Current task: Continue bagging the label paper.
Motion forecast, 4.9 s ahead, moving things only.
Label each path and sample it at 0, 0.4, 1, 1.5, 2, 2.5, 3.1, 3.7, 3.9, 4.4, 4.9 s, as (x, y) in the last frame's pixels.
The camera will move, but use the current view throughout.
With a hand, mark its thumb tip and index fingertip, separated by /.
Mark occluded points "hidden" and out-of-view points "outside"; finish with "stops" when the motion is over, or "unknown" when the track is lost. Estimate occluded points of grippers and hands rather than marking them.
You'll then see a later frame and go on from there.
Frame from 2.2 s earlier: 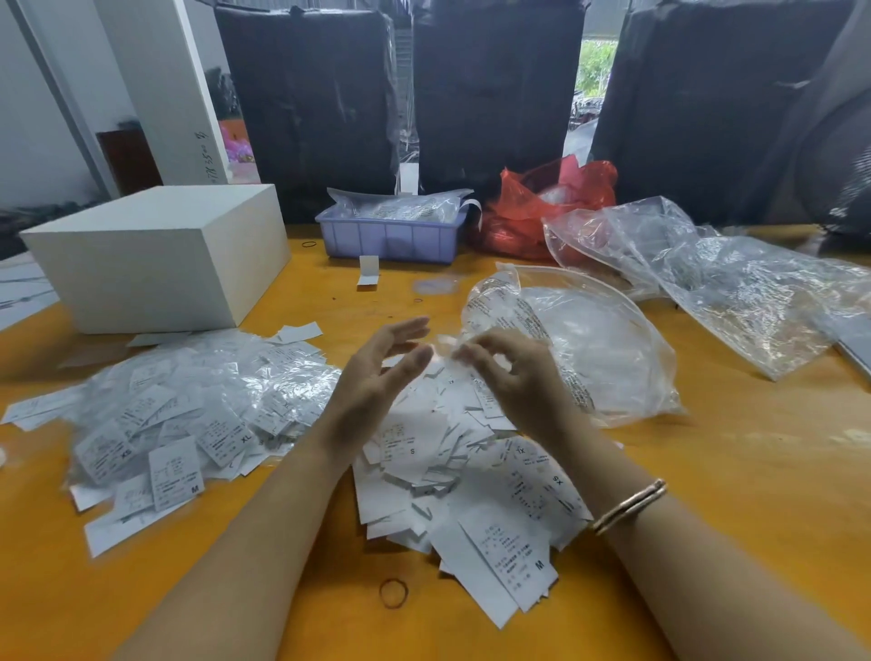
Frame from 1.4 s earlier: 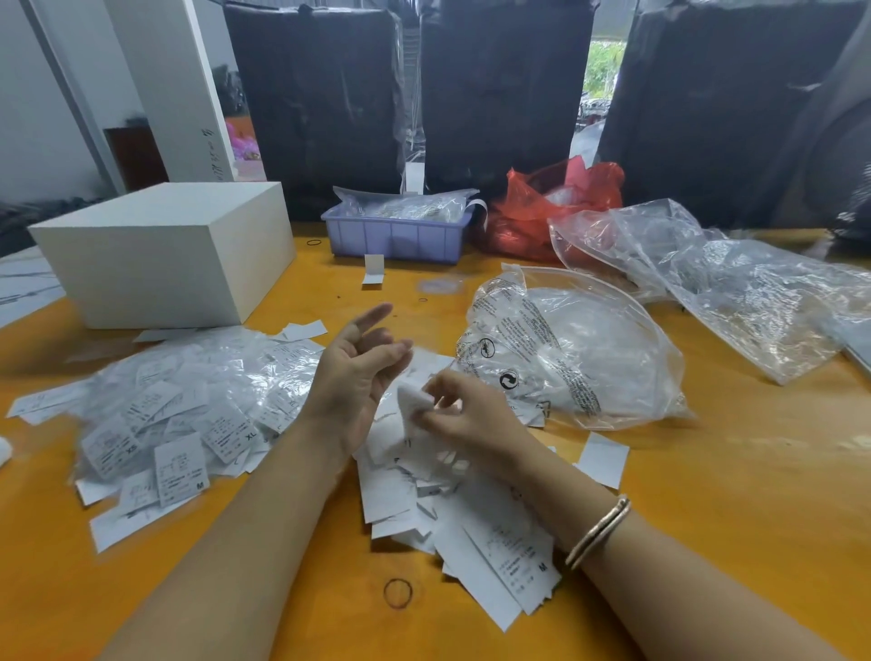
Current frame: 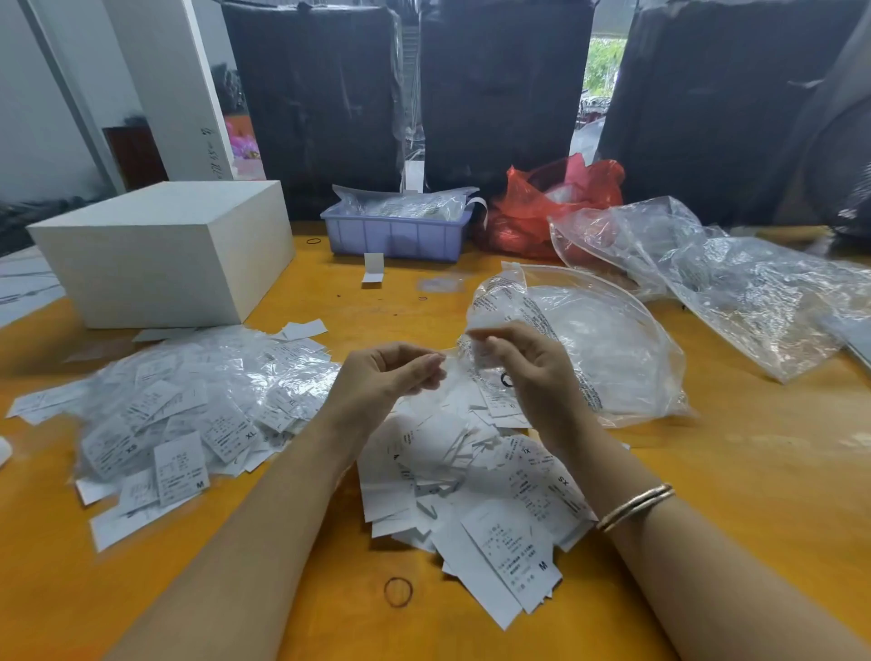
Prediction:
white printed paper label: (485, 353) (496, 327) (477, 349) (468, 351) (483, 334) (467, 360) (478, 343) (460, 363) (464, 355) (464, 364) (440, 379)
left hand: (440, 360)/(445, 360) (436, 354)/(436, 355) (433, 347)/(435, 351) (433, 346)/(432, 346) (435, 352)/(430, 344) (435, 353)/(430, 346) (436, 355)/(433, 346) (436, 348)/(437, 354) (426, 336)/(431, 355) (438, 359)/(442, 357) (445, 356)/(441, 352)
right hand: (485, 344)/(466, 331) (482, 325)/(491, 322) (466, 350)/(470, 348) (462, 355)/(452, 352) (479, 336)/(471, 334) (465, 362)/(461, 364) (476, 344)/(469, 341) (463, 364)/(458, 368) (467, 357)/(457, 358) (467, 367)/(447, 349) (455, 360)/(456, 358)

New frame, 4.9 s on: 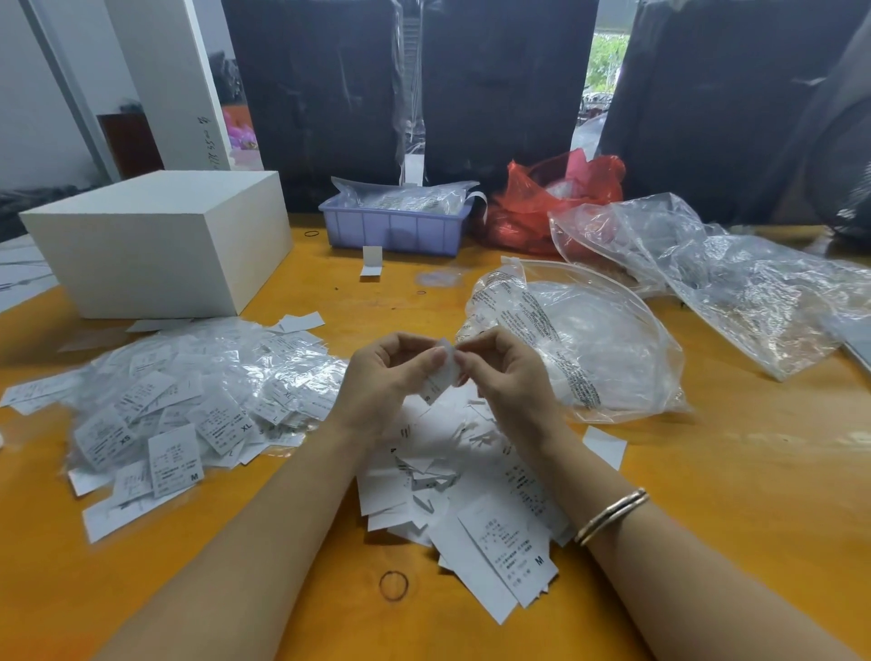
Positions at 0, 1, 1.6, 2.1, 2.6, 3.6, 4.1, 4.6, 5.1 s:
white printed paper label: hidden hidden hidden hidden (448, 396) (477, 344) (475, 320) (495, 338) (477, 348)
small clear plastic bag: hidden hidden (573, 337) (439, 355) (410, 349) (413, 336) (409, 330) (416, 337) (433, 371)
left hand: (445, 349)/(441, 346) (321, 354)/(327, 324) (421, 359)/(438, 336) (432, 344)/(438, 345) (414, 337)/(418, 339) (421, 344)/(407, 329) (425, 349)/(420, 321) (436, 356)/(432, 321) (460, 381)/(453, 358)
right hand: (455, 354)/(456, 352) (576, 340)/(567, 332) (558, 320)/(556, 325) (455, 352)/(435, 367) (457, 374)/(464, 395) (487, 354)/(478, 360) (478, 337)/(470, 323) (470, 344)/(475, 332) (454, 344)/(461, 341)

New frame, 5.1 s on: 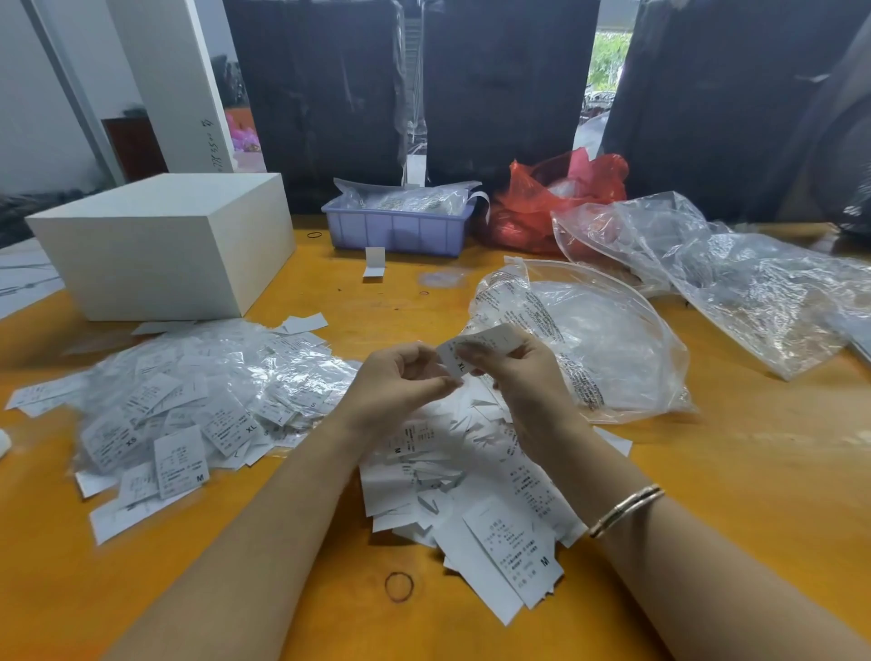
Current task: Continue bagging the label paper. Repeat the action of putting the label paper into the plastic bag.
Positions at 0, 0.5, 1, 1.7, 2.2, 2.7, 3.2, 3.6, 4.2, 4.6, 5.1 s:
white printed paper label: (479, 349) (485, 344) (481, 362) (495, 342) (496, 334) (498, 337) (489, 341) (485, 341) (481, 346) stops
small clear plastic bag: (435, 372) (440, 370) (440, 370) (446, 365) (453, 367) (444, 363) (434, 360) stops
left hand: (463, 382)/(456, 360) (461, 377)/(459, 371) (456, 377)/(456, 376) (456, 370)/(459, 367) (466, 371)/(473, 371) (456, 370)/(456, 366) (453, 366)/(438, 358) stops
right hand: (456, 345)/(463, 342) (462, 339)/(476, 342) (464, 365)/(458, 365) (476, 340)/(475, 340) (481, 333)/(472, 336) (480, 337)/(476, 340) (472, 336)/(473, 338) (471, 337)/(470, 349) (464, 343)/(466, 357) (467, 339)/(468, 351) (465, 343)/(464, 350)

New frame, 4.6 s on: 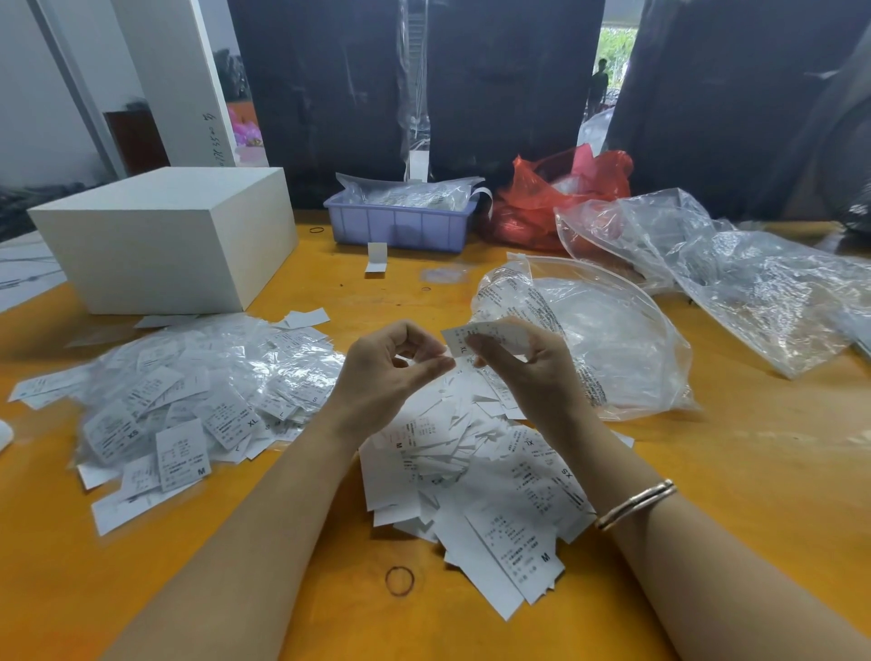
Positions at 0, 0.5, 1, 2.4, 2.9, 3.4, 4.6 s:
white printed paper label: (483, 339) (482, 340) (487, 345) (480, 348) (437, 376) (404, 372) hidden
small clear plastic bag: (437, 356) (436, 356) (442, 356) (439, 355) (437, 376) (404, 372) hidden
left hand: (454, 363)/(445, 354) (454, 360)/(442, 352) (451, 355)/(456, 347) (448, 351)/(441, 330) (450, 352)/(445, 340) (413, 333)/(413, 329) (421, 340)/(433, 333)
right hand: (470, 335)/(471, 346) (468, 339)/(467, 345) (469, 342)/(462, 346) (460, 346)/(455, 347) (450, 359)/(455, 358) (511, 316)/(499, 304) (576, 320)/(560, 308)

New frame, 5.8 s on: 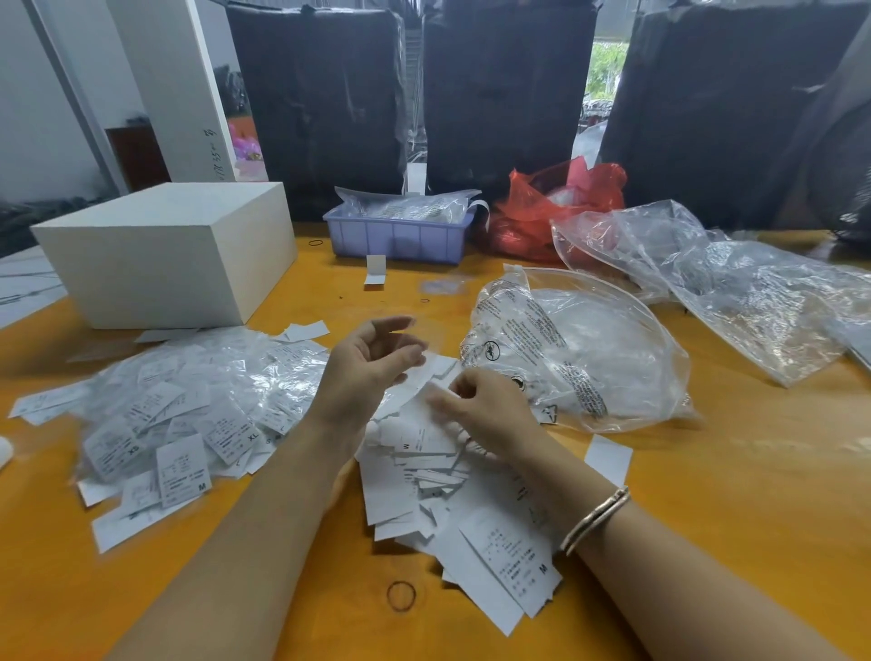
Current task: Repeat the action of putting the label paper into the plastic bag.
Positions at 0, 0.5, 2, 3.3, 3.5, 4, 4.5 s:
white printed paper label: (438, 395) (477, 340) (474, 346) (386, 371) hidden hidden hidden
small clear plastic bag: (406, 343) (410, 350) (411, 347) (386, 371) (351, 399) hidden hidden
left hand: (422, 347)/(414, 320) (428, 359)/(427, 324) (423, 352)/(421, 321) (391, 339)/(396, 330) (333, 355)/(344, 342) (394, 355)/(400, 346) (449, 356)/(455, 345)
right hand: (424, 392)/(449, 405) (484, 357)/(483, 352) (487, 344)/(488, 341) (525, 318)/(511, 301) (594, 335)/(584, 325) (579, 346)/(575, 348) (446, 358)/(431, 369)

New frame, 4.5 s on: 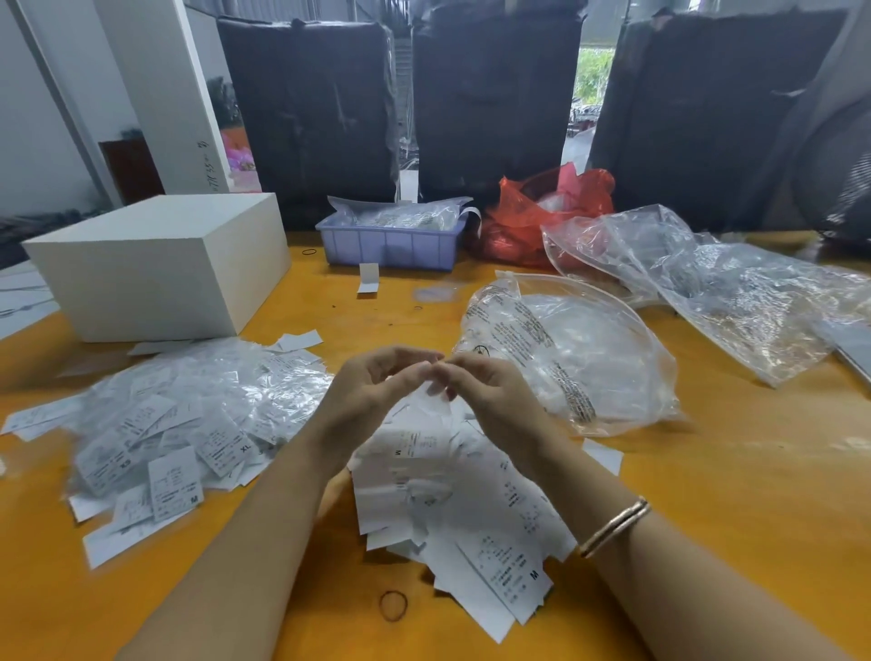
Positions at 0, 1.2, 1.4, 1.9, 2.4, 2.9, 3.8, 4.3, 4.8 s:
white printed paper label: (412, 443) (422, 418) (431, 405) (465, 369) (472, 347) (458, 351) (442, 378) (419, 393) (389, 394)
small clear plastic bag: (437, 365) (394, 347) (409, 349) (415, 355) (416, 366) (418, 371) (429, 381) (419, 393) (389, 394)
left hand: (437, 365)/(444, 354) (400, 360)/(404, 324) (406, 364)/(409, 349) (409, 356)/(419, 347) (430, 367)/(423, 360) (431, 374)/(426, 365) (440, 381)/(440, 374) (434, 373)/(432, 356) (394, 361)/(399, 333)
right hand: (435, 366)/(420, 377) (440, 423)/(431, 390) (453, 400)/(441, 381) (484, 365)/(459, 360) (478, 347)/(481, 337) (465, 345)/(469, 341) (454, 374)/(435, 347) (435, 381)/(426, 372) (517, 328)/(504, 313)

